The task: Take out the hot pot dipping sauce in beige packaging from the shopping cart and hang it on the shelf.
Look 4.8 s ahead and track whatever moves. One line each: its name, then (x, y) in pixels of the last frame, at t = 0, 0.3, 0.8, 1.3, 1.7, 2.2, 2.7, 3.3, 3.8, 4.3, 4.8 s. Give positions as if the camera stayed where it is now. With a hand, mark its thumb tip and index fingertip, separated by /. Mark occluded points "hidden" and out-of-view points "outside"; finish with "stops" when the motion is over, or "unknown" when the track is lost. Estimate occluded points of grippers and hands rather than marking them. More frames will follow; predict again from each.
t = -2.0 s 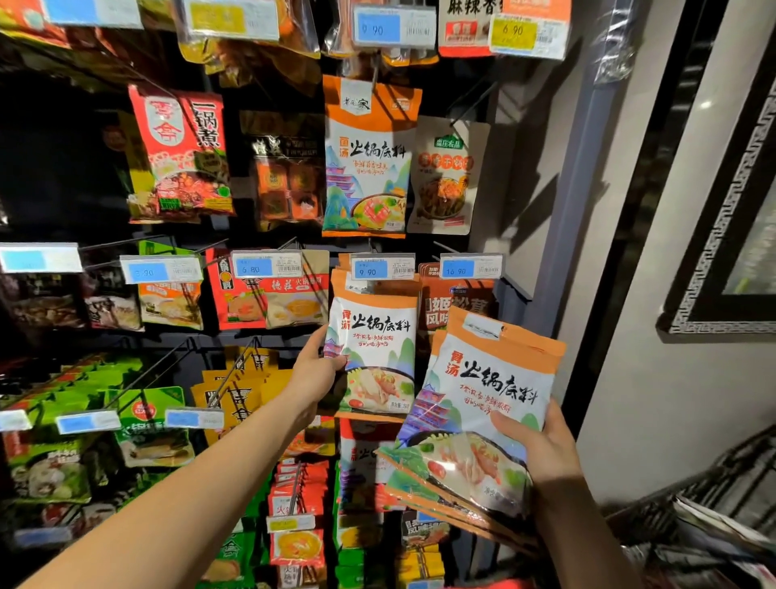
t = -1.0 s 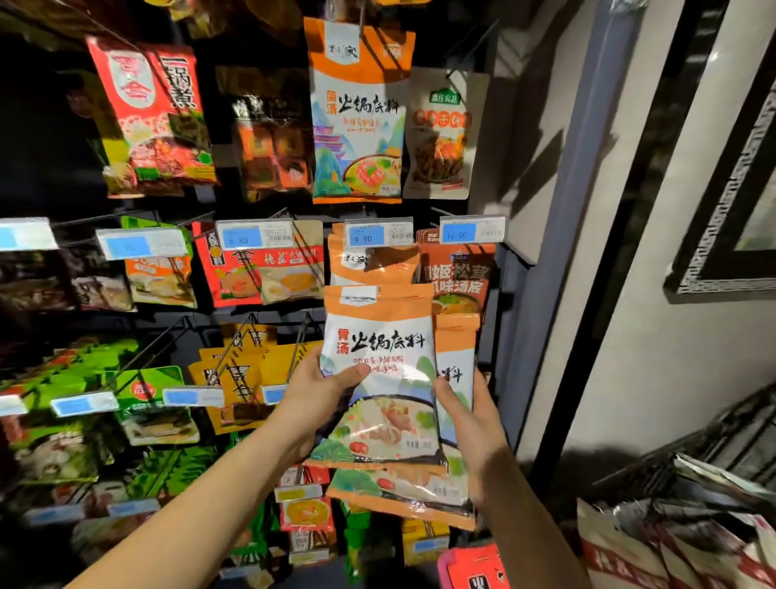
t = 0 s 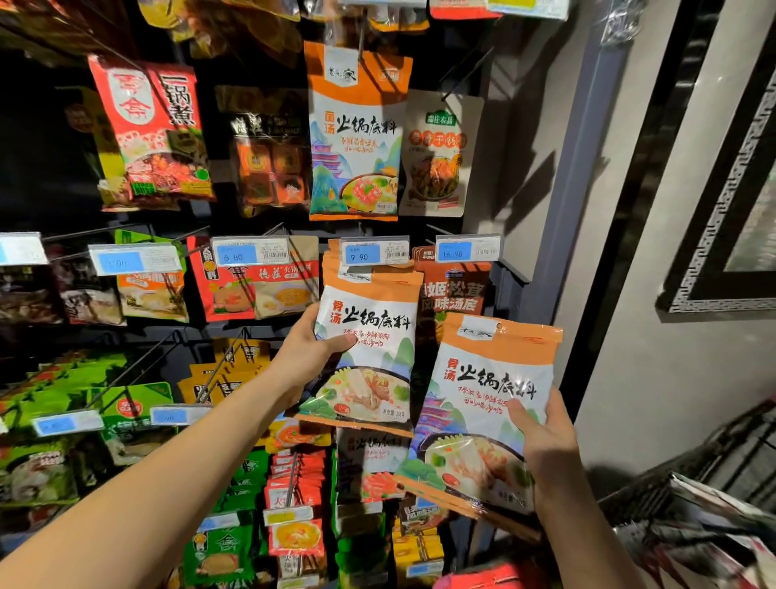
orange and white soup base packet: (364, 347) (365, 344) (368, 340) (362, 329) (362, 329) hidden hidden hidden hidden hidden hidden
orange and white soup base packet: (485, 415) (488, 415) (487, 419) (441, 419) (382, 384) (368, 350) (372, 340) hidden hidden hidden hidden
orange and white soup base packet: hidden hidden hidden hidden (455, 437) (467, 427) (472, 421) (383, 368) (368, 350) (370, 337) (364, 330)
left hand: (353, 336)/(342, 304) (354, 336)/(342, 306) (358, 327)/(341, 305) (431, 389)/(407, 383) (360, 354)/(344, 346) (349, 318)/(322, 269) (349, 311)/(321, 268) (351, 259)/(354, 229) stops
right hand: (511, 402)/(516, 374) (512, 403)/(517, 375) (514, 405)/(519, 379) (465, 407)/(472, 373) (473, 394)/(467, 371) (504, 392)/(495, 371) (509, 388)/(503, 367) (415, 340)/(406, 327) (401, 320)/(394, 309) (393, 324)/(424, 291) (379, 323)/(402, 284)

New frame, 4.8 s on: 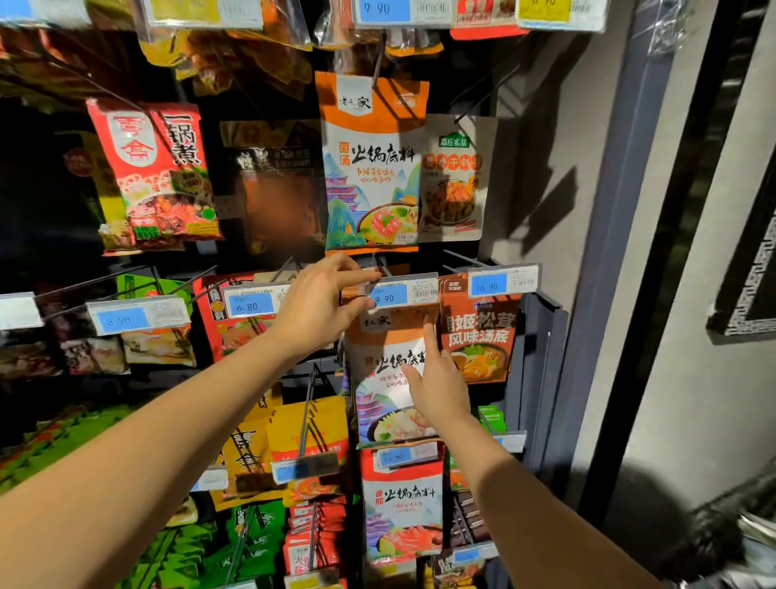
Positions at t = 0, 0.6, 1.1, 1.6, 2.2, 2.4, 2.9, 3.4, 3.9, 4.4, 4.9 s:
left hand: (375, 299)/(376, 271) (549, 447)/(556, 430) outside outside/(752, 563) outside outside/(768, 560) outside outside outside outside outside
right hand: (406, 364)/(429, 319) (643, 515)/(636, 503) outside outside outside outside outside outside outside outside outside

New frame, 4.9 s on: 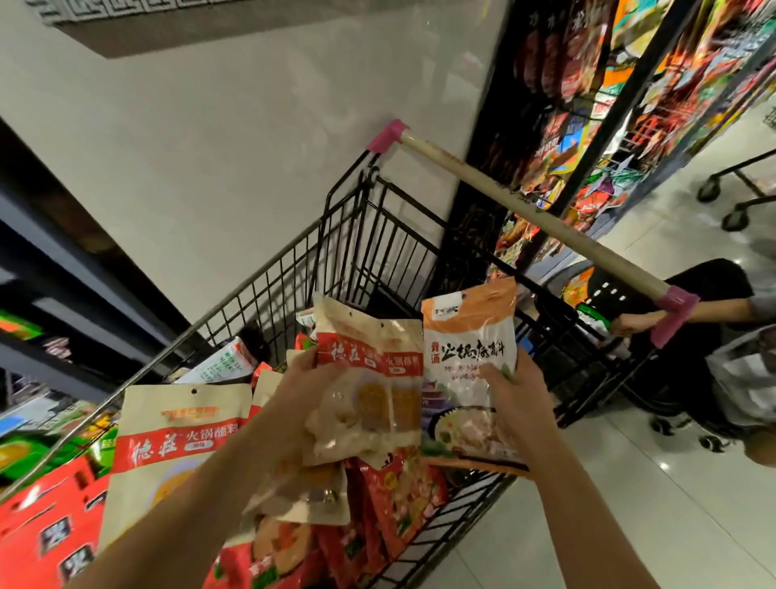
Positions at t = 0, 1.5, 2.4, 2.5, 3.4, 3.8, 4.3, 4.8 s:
orange and white soup base packet: (473, 374) (490, 324) (416, 500) (430, 493) (433, 326) (419, 322) (406, 485) (393, 467)
beige dipping sauce pouch: hidden hidden (302, 380) (302, 380) (302, 380) (302, 380) (302, 380) (318, 395)
beige dipping sauce pouch: hidden (335, 443) (322, 383) (341, 363) (280, 354) (346, 396) (390, 394) (405, 373)
beige dipping sauce pouch: (346, 376) (318, 345) (408, 408) (421, 398) (385, 398) (407, 393) hidden hidden
beige dipping sauce pouch: (400, 383) (431, 387) hidden hidden hidden hidden hidden hidden
left hand: (353, 360)/(350, 355) (298, 353)/(307, 333) (402, 389)/(371, 368) (379, 363)/(358, 358) (259, 384)/(262, 368) (335, 408)/(326, 396) (347, 377)/(336, 382) (329, 414)/(326, 399)
right hand: (486, 364)/(487, 347) (451, 378)/(457, 352) (419, 409)/(435, 381) (434, 403)/(447, 377) (389, 393)/(408, 358) (392, 382)/(399, 350) (397, 397)/(414, 369) (415, 381)/(418, 358)

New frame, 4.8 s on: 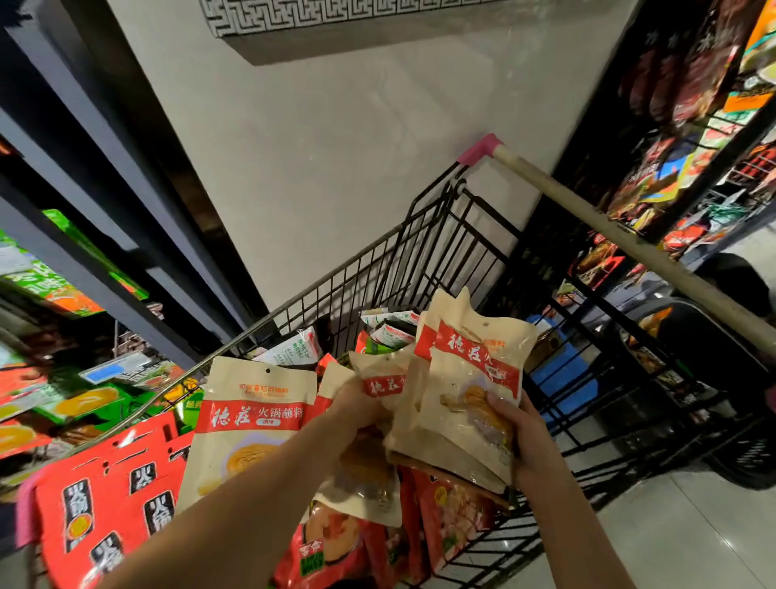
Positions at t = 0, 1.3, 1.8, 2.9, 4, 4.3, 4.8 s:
orange and white soup base packet: (449, 481) outside outside outside outside outside outside
beige dipping sauce pouch: (382, 395) hidden outside outside outside outside outside
beige dipping sauce pouch: (473, 389) hidden hidden outside outside hidden hidden
right hand: (482, 399)/(485, 376) outside outside outside outside outside outside

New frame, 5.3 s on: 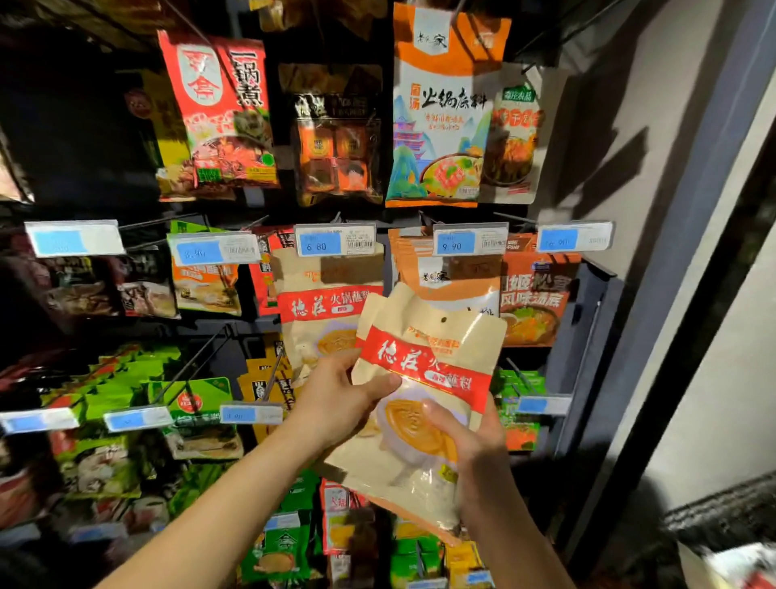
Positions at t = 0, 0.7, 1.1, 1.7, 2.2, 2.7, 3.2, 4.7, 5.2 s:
orange and white soup base packet: (418, 522) hidden hidden hidden hidden hidden (477, 344) (474, 321) (494, 307)
beige dipping sauce pouch: (418, 407) (358, 367) (333, 347) (326, 330) (334, 316) (343, 276) (343, 276) hidden hidden
beige dipping sauce pouch: hidden (451, 394) (441, 386) (441, 377) (440, 377) (436, 385) (399, 384) (380, 352) (330, 349)
beige dipping sauce pouch: hidden hidden hidden hidden hidden hidden hidden (403, 464) (434, 375)
left hand: (397, 377)/(397, 365) (334, 352)/(336, 341) (310, 341)/(311, 331) (299, 322)/(307, 318) (307, 313)/(306, 305) (316, 310)/(296, 314) (363, 348)/(362, 332) (342, 329)/(342, 318) (296, 318)/(302, 319)
right hand: (423, 408)/(441, 376) (454, 364)/(440, 349) (484, 366)/(474, 345) (489, 358)/(483, 337) (487, 351)/(480, 333) (489, 364)/(475, 349) (456, 360)/(448, 344) (453, 339)/(441, 334) (478, 329)/(468, 333)

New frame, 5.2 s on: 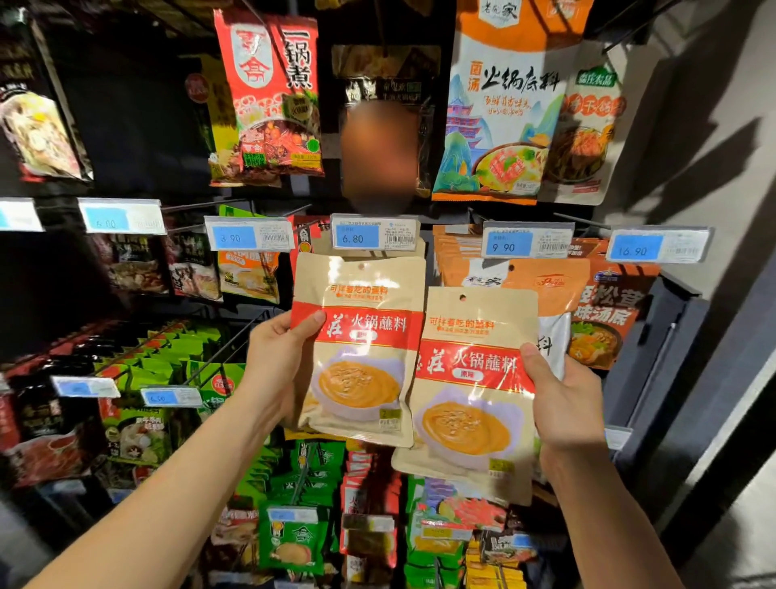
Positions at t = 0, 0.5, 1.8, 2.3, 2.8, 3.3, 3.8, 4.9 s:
orange and white soup base packet: (548, 322) (553, 322) (558, 316) (535, 328) (491, 373) (484, 374) (489, 373) (511, 361)
beige dipping sauce pouch: (358, 350) (363, 338) (364, 318) (355, 283) hidden hidden hidden hidden
beige dipping sauce pouch: (470, 391) (477, 396) (480, 395) (444, 401) (365, 351) (362, 333) (370, 329) (382, 324)
left hand: (326, 314)/(332, 315) (327, 310)/(332, 307) (328, 289)/(331, 290) (411, 350)/(401, 352) (337, 301)/(325, 299) (331, 287)/(319, 291) (337, 278)/(324, 287) (499, 257)/(510, 215)
right hand: (526, 344)/(513, 349) (529, 344)/(521, 353) (532, 345)/(524, 347) (504, 358)/(494, 353) (507, 351)/(502, 345) (506, 352)/(502, 346) (512, 352)/(506, 347) (534, 332)/(521, 333)

